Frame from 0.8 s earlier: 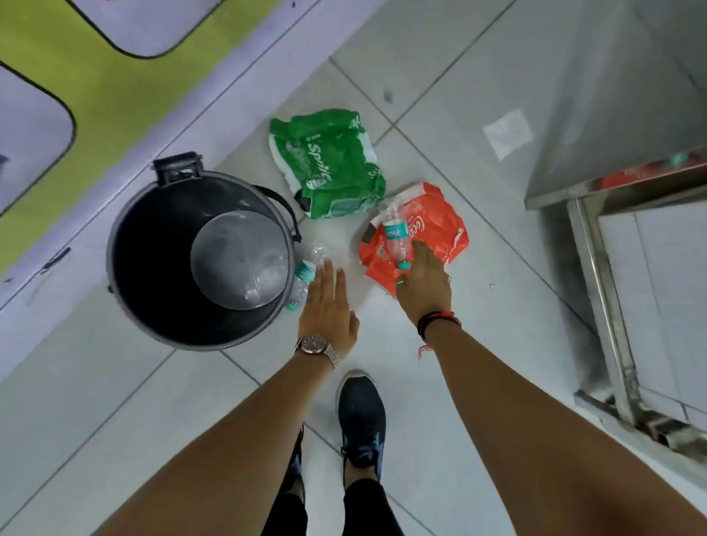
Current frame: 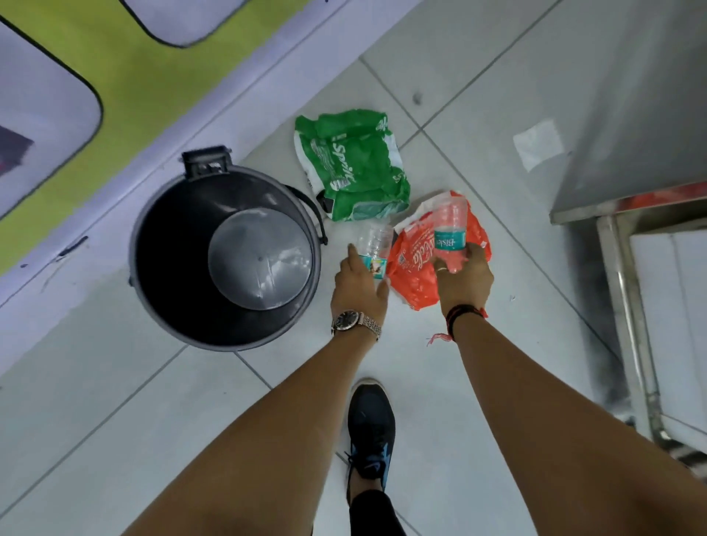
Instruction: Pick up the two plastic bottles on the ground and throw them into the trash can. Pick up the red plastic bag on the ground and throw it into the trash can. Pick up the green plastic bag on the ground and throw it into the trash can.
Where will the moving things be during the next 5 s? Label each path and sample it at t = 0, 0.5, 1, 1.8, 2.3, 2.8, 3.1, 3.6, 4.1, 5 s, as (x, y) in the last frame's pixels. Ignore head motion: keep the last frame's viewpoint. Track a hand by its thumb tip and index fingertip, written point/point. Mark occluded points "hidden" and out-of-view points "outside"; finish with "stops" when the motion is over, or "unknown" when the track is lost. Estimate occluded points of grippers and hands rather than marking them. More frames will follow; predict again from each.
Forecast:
clear plastic bottle with teal label: (373, 256) (233, 239) (232, 254) (237, 264) (237, 264) (237, 264) (237, 264) hidden hidden hidden
clear plastic bottle with teal label: (449, 234) (356, 211) (276, 236) (280, 239) (280, 239) (280, 239) hidden hidden hidden hidden
red Coca-Cola plastic bag: (431, 252) (431, 252) (431, 252) (439, 240) (443, 224) (358, 212) (273, 224) (268, 240) (258, 252) (258, 252)
left hand: (384, 277)/(347, 240) (244, 250)/(197, 239) (234, 264)/(207, 258) (241, 299)/(208, 261) (238, 303)/(214, 265) (153, 322)/(124, 285) (131, 334)/(110, 295) (172, 310)/(146, 278) (190, 301)/(152, 266) (193, 293)/(157, 263)
right hand: (437, 259)/(461, 244) (308, 243)/(342, 214) (249, 260)/(276, 246) (403, 288)/(410, 259) (411, 282)/(417, 267) (374, 266)/(359, 246) (230, 305)/(199, 291) (248, 300)/(216, 299) (287, 220)/(265, 204) (352, 208)/(350, 196)

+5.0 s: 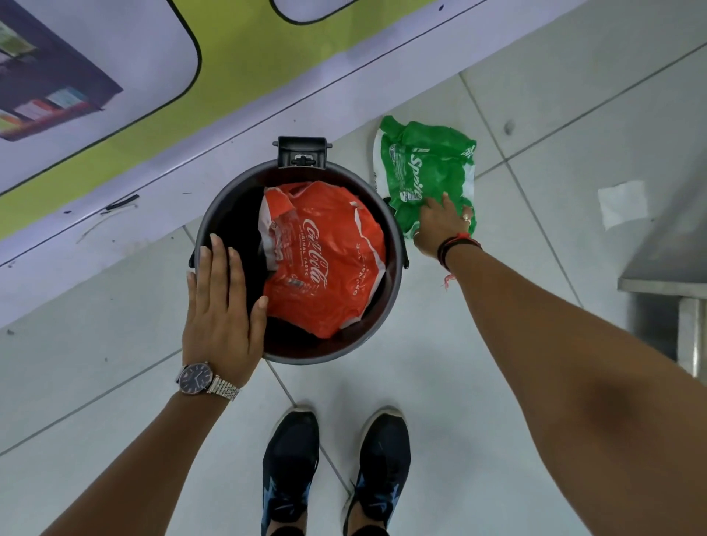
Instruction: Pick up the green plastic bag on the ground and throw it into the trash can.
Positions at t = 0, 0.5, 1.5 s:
green Sprite plastic bag: (426, 177) (474, 107) (351, 242)
left hand: (259, 291)/(227, 250) (261, 287)/(211, 237) (243, 288)/(217, 244)
right hand: (425, 231)/(424, 217) (492, 151)/(477, 133) (297, 315)/(289, 251)

